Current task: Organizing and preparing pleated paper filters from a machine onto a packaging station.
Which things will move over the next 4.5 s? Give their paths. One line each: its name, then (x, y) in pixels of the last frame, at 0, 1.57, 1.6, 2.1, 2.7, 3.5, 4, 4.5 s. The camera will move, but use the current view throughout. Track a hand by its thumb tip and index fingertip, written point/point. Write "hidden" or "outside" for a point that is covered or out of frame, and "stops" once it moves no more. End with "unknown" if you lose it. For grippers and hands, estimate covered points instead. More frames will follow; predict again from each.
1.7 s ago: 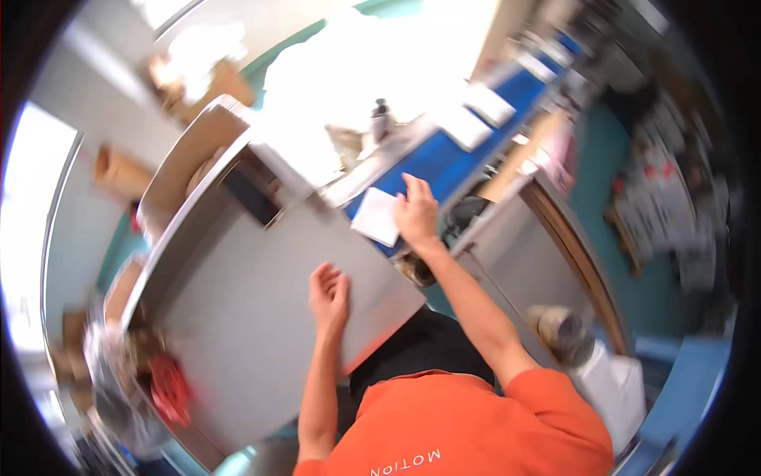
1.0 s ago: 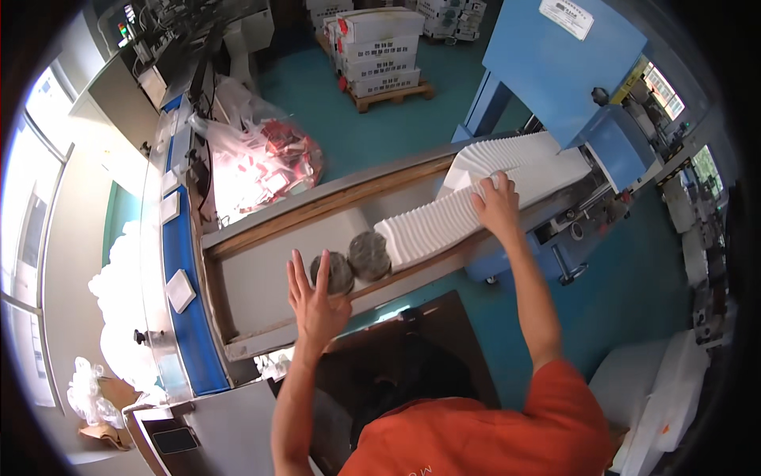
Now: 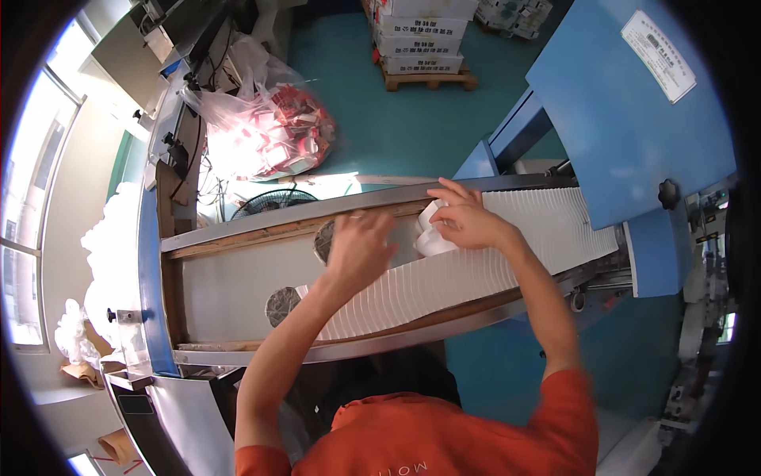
long row of white folded paper filters: (416, 289) (416, 289) (416, 289) (416, 289) (416, 289) (399, 288) (355, 286) (266, 322)
second row of white folded paper filters: (505, 215) (507, 212) (508, 214) (499, 218) (507, 215) (522, 229) stops
tape-wrapped cylindrical weight: (332, 242) (340, 254) (340, 254) (340, 254) (403, 234) (437, 230) stops
left hand: (393, 251)/(390, 225) (411, 241)/(427, 225) (410, 242)/(426, 228) (396, 223)/(419, 198) (392, 261)/(389, 225) (262, 302)/(271, 300) (277, 315)/(260, 293) (211, 367)/(186, 329)
right hand: (442, 235)/(441, 230) (434, 222)/(434, 220) (434, 223)/(434, 221) (417, 240)/(426, 243) (435, 240)/(444, 239) (527, 267)/(536, 264) (423, 288)/(451, 251) (397, 305)/(428, 241)

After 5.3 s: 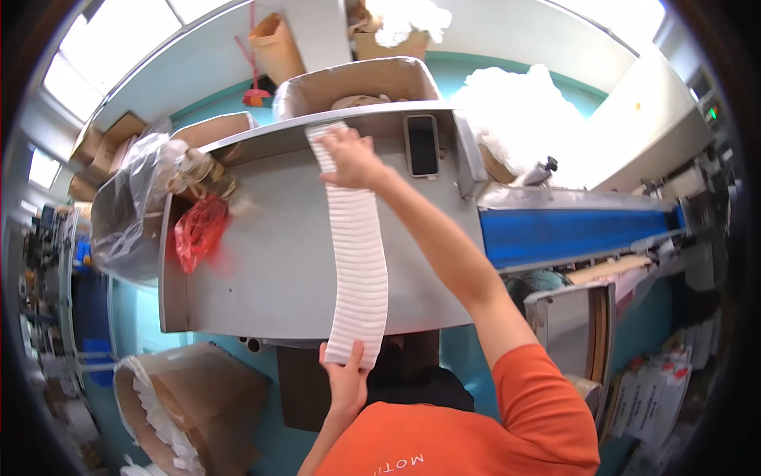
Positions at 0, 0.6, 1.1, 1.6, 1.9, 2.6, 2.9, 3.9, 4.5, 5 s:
long row of white folded paper filters: (357, 248) (382, 245) (363, 223) (413, 270) (383, 224) (387, 244) (378, 277) stops
tape-wrapped cylindrical weight: hidden (573, 398) outside outside outside hidden hidden hidden hidden hidden
left hand: (360, 346)/(331, 339) (393, 299)/(391, 284) (374, 253)/(373, 257) (383, 278)/(392, 281) (323, 217)/(311, 199) (333, 173)/(307, 162) (259, 263)/(233, 270) unknown
right hand: (325, 179)/(316, 139) (570, 390)/(589, 393) outside (447, 353)/(460, 336) (406, 305)/(420, 295) (456, 290)/(464, 279) (478, 247)/(484, 247) (481, 250)/(478, 254) (477, 252)/(471, 257) (474, 247)/(469, 250)

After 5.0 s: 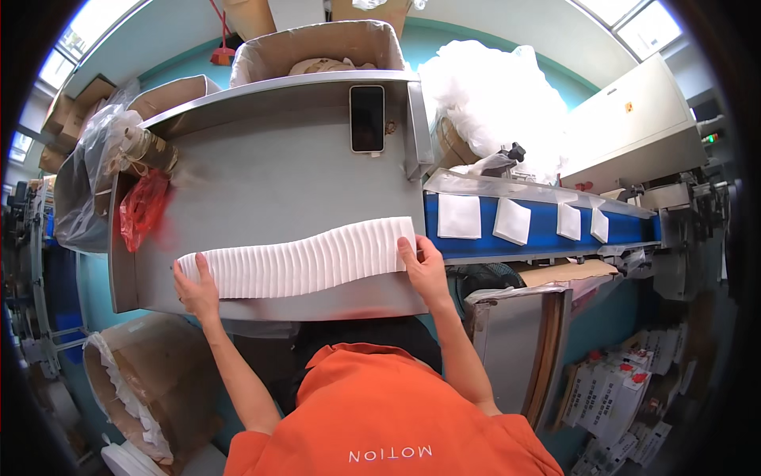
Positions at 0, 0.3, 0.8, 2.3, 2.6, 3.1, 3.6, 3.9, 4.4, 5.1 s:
long row of white folded paper filters: (303, 265) (304, 264) (306, 263) (316, 258) (309, 258) (313, 256) (314, 254) (309, 254) (316, 248) (323, 245)
white folded paper filter: hidden (438, 226) (615, 227) (615, 227) (615, 227) hidden hidden hidden hidden hidden
white folded paper filter: hidden hidden (438, 231) (580, 225) (580, 225) (580, 225) hidden hidden hidden hidden
white folded paper filter: hidden hidden hidden hidden (429, 249) (579, 219) (579, 219) (579, 219) (579, 219) hidden
white folded paper filter: hidden hidden hidden hidden hidden (443, 242) (538, 213) stops
white folded paper filter: hidden hidden hidden hidden hidden hidden hidden (446, 242) (595, 222) (595, 222)
white folded paper filter: hidden hidden hidden hidden hidden hidden hidden hidden (433, 248) (586, 224)
left hand: (199, 255)/(175, 260) (202, 254)/(178, 259) (205, 255)/(181, 257) (221, 253)/(193, 253) (221, 252)/(193, 254) (220, 252)/(196, 251) (208, 253)/(213, 249) (204, 257)/(210, 251) (237, 249)/(207, 238) (255, 245)/(218, 229)
right hand: (408, 240)/(406, 240) (436, 242)/(428, 241) (439, 244)/(431, 243) (418, 243)/(409, 245) (428, 249)/(420, 249) (413, 244)/(400, 239) (406, 243)/(407, 240) (429, 253)/(424, 249) (429, 254)/(424, 250) (436, 243)/(425, 243)

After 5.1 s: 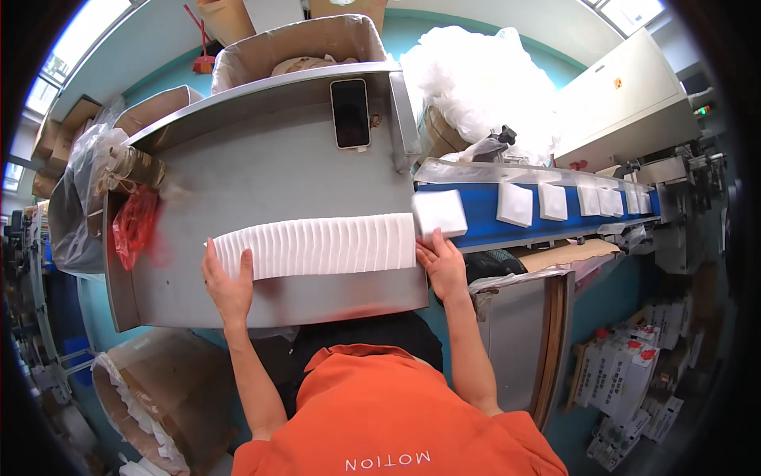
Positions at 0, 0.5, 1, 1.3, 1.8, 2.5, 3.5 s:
white folded paper filter: (440, 214) (544, 200) (544, 200) (544, 200) (544, 200) (544, 200) hidden
white folded paper filter: hidden (431, 220) (502, 200) (502, 200) (502, 200) (502, 200) hidden
white folded paper filter: hidden hidden (410, 252) (435, 230) (412, 239) (478, 203) (478, 203)
white folded paper filter: hidden hidden hidden hidden hidden (411, 240) (508, 204)
left hand: (246, 253)/(208, 240) (250, 252)/(213, 238) (256, 249)/(216, 235) (259, 248)/(220, 234) (262, 247)/(222, 232) (267, 243)/(229, 226) (274, 242)/(235, 223)
right hand: (431, 233)/(420, 234) (426, 237)/(418, 235) (409, 255)/(402, 249) (438, 238)/(435, 235) (407, 247)/(404, 241) (410, 238)/(398, 235) (420, 233)/(415, 229)

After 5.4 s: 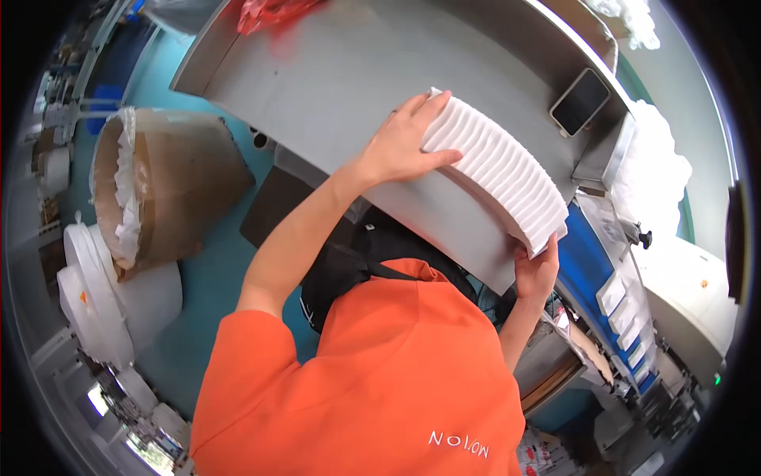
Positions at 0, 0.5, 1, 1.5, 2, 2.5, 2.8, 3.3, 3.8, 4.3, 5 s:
long row of white folded paper filters: (502, 164) (496, 166) (495, 170) (500, 174) (499, 175) (501, 184) (506, 190) (494, 184) (498, 183) (513, 194) (506, 183)
white folded paper filter: hidden hidden (576, 245) (663, 348) (663, 348) (663, 348) (663, 348) (663, 348) hidden hidden hidden
white folded paper filter: hidden hidden hidden (578, 265) (662, 343) (662, 343) (662, 343) (662, 343) (662, 343) hidden hidden
white folded paper filter: hidden hidden hidden hidden (614, 291) (665, 329) (665, 329) (665, 329) (665, 329) (665, 329) hidden
left hand: (456, 153)/(440, 93) (470, 162)/(451, 94) (462, 170)/(451, 100) (471, 176)/(460, 107) (476, 182)/(468, 112) (483, 191)/(479, 121) (490, 199)/(491, 129) unknown
right hand: (557, 235)/(544, 222) (555, 221)/(542, 209) (537, 236)/(534, 227) (527, 235)/(524, 224) (534, 231)/(525, 218) (532, 226)/(522, 217) (547, 229)/(540, 223) (542, 228)/(533, 221) (545, 229)/(539, 222) (546, 235)/(537, 226) (531, 215)/(524, 207)

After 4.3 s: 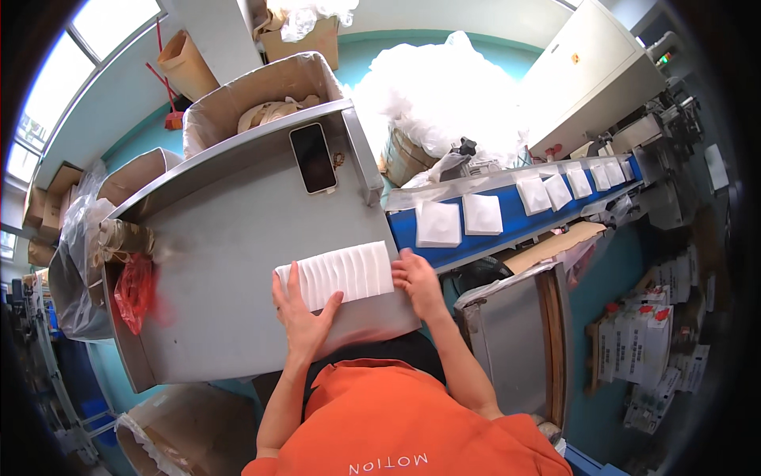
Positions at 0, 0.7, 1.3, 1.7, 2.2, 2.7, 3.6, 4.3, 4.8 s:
long row of white folded paper filters: (335, 275) (329, 273) (332, 272) (346, 272) (322, 270) (341, 269) (349, 265) (358, 266) (350, 267)
white folded paper filter: hidden hidden hidden hidden (385, 260) (535, 199) stops
left hand: (337, 296)/(288, 265) (355, 293)/(301, 259) (364, 291)/(321, 254) (361, 289)/(324, 256) (352, 285)/(313, 253) (371, 288)/(332, 251) (370, 287)/(339, 251) (362, 279)/(318, 245) (369, 286)/(310, 248)
right hand: (402, 256)/(397, 255) (369, 264)/(367, 263) (373, 265)/(366, 264) (381, 258)/(378, 260) (390, 262)/(384, 262) (377, 264)/(372, 266) (376, 260)/(374, 261) (396, 253)/(393, 255) (376, 256)/(368, 260)

